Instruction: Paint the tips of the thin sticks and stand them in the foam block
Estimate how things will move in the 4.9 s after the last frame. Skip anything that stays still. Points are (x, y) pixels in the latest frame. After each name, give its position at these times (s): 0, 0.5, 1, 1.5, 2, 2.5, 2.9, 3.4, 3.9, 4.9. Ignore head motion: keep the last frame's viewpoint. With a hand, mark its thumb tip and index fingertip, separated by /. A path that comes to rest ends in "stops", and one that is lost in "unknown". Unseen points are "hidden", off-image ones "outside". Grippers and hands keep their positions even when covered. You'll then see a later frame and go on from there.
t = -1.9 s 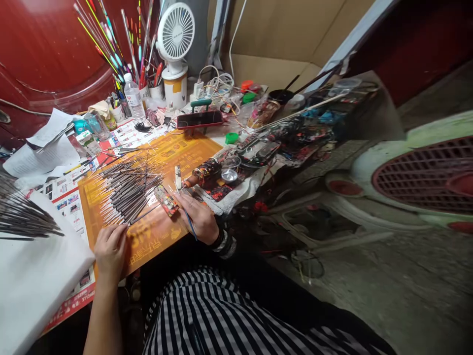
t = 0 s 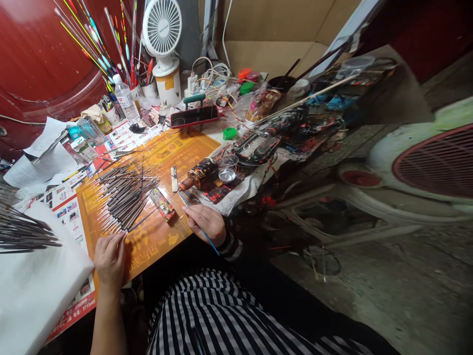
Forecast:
blue-handled paintbrush: (201, 228) (194, 244) (185, 248) (184, 246) (184, 246) (184, 247) (184, 246) (273, 212) (266, 169) (274, 172)
right hand: (190, 219)/(182, 208) (183, 231)/(175, 224) (174, 235)/(165, 229) (174, 235)/(164, 228) (173, 236)/(164, 230) (173, 236)/(164, 229) (173, 235)/(163, 229) (251, 200)/(239, 189) (246, 167)/(237, 171) (250, 169)/(239, 172)

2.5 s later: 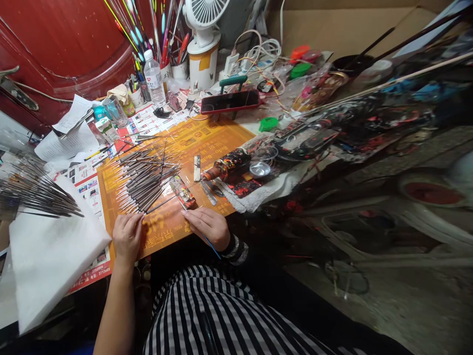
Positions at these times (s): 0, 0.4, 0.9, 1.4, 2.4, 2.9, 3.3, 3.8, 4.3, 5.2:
blue-handled paintbrush: (202, 233) (201, 232) (318, 208) (315, 161) (325, 165) (358, 165) (257, 227) (173, 256) stops
right hand: (190, 221)/(183, 213) (189, 221)/(182, 212) (290, 193)/(278, 180) (289, 157)/(275, 161) (293, 160)/(277, 163) (313, 158)/(296, 162) (240, 217)/(225, 210) (165, 243)/(154, 238) stops

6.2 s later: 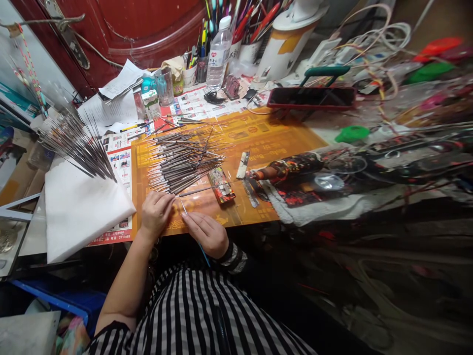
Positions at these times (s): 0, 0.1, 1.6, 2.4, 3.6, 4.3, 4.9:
blue-handled paintbrush: (197, 237) (196, 237) (200, 245) (193, 230) (269, 214) (280, 219) (258, 202)
thin dark stick: (195, 192) (195, 192) (103, 169) hidden hidden hidden hidden
left hand: (173, 200)/(175, 197) (172, 200)/(175, 197) (109, 188)/(111, 188) (128, 191)/(128, 186) (157, 195)/(156, 188) (158, 197)/(157, 189) (161, 194)/(162, 191)
right hand: (192, 226)/(182, 215) (192, 226)/(182, 215) (190, 232)/(184, 226) (180, 221)/(177, 211) (253, 201)/(256, 186) (263, 206)/(270, 190) (247, 197)/(253, 180)

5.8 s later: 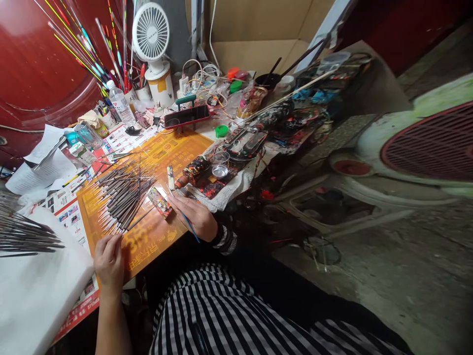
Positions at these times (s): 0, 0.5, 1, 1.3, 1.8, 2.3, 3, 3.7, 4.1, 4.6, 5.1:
blue-handled paintbrush: (184, 217) (198, 223) (197, 224) (198, 233) (182, 244) (181, 243) (182, 244) (182, 244) (163, 269) (161, 271) (159, 270)
left hand: (120, 240)/(121, 234) (122, 239)/(123, 233) (123, 240)/(123, 233) (123, 240)/(124, 233) (124, 241)/(125, 235) (124, 241)/(126, 235) (124, 242)/(126, 234) (124, 242)/(126, 234) (126, 241)/(128, 236) stops
right hand: (179, 212)/(170, 198) (188, 216)/(178, 207) (188, 215)/(179, 205) (186, 224)/(178, 216) (173, 233)/(163, 226) (172, 233)/(163, 225) (172, 234)/(162, 227) (173, 233)/(163, 227) (157, 259)/(142, 254) (153, 260)/(139, 258) (154, 260)/(138, 257)

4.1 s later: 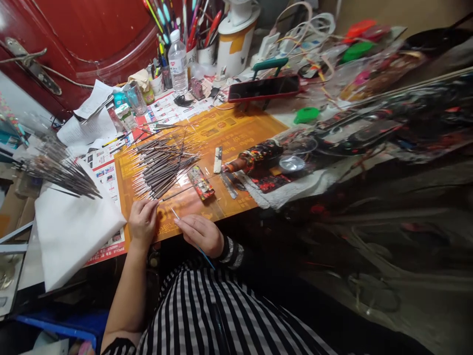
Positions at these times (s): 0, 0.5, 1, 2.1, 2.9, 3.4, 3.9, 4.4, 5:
thin dark stick: (177, 194) (178, 197) (178, 197) (177, 197) (177, 197) (177, 198) (177, 197) (177, 197) (161, 196)
left hand: (156, 205)/(159, 202) (157, 208)/(159, 204) (157, 207)/(160, 204) (157, 208)/(159, 205) (157, 208)/(160, 204) (157, 209)/(160, 205) (157, 208)/(160, 205) (158, 209)/(160, 205) (144, 210)/(147, 208)
right hand: (185, 230)/(176, 220) (179, 230)/(168, 223) (180, 230)/(168, 222) (180, 230)/(169, 221) (179, 231)/(167, 222) (181, 231)/(168, 222) (180, 231)/(168, 221) (179, 231)/(168, 222) (182, 236)/(171, 231)

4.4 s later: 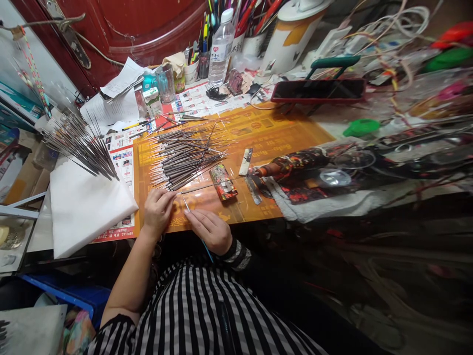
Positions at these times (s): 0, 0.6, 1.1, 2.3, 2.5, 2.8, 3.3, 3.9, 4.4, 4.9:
blue-handled paintbrush: (199, 233) (203, 240) (203, 243) (204, 238) (205, 235) (233, 233) (261, 208) (250, 200) (278, 216) (271, 212)
thin dark stick: (196, 189) (179, 186) (151, 183) hidden hidden hidden hidden hidden hidden hidden
left hand: (173, 197)/(176, 194) (160, 197)/(163, 195) (131, 198)/(135, 193) (119, 187)/(120, 191) (164, 194)/(162, 196) (164, 190)/(165, 192) (167, 194)/(169, 191) (167, 194)/(170, 188) stops
right hand: (192, 223)/(184, 212) (195, 229)/(187, 221) (194, 229)/(188, 224) (193, 226)/(185, 217) (195, 226)/(188, 216) (219, 220)/(217, 209) (247, 197)/(249, 181) (242, 189)/(244, 168) (262, 200)/(265, 186) (257, 200)/(261, 184)

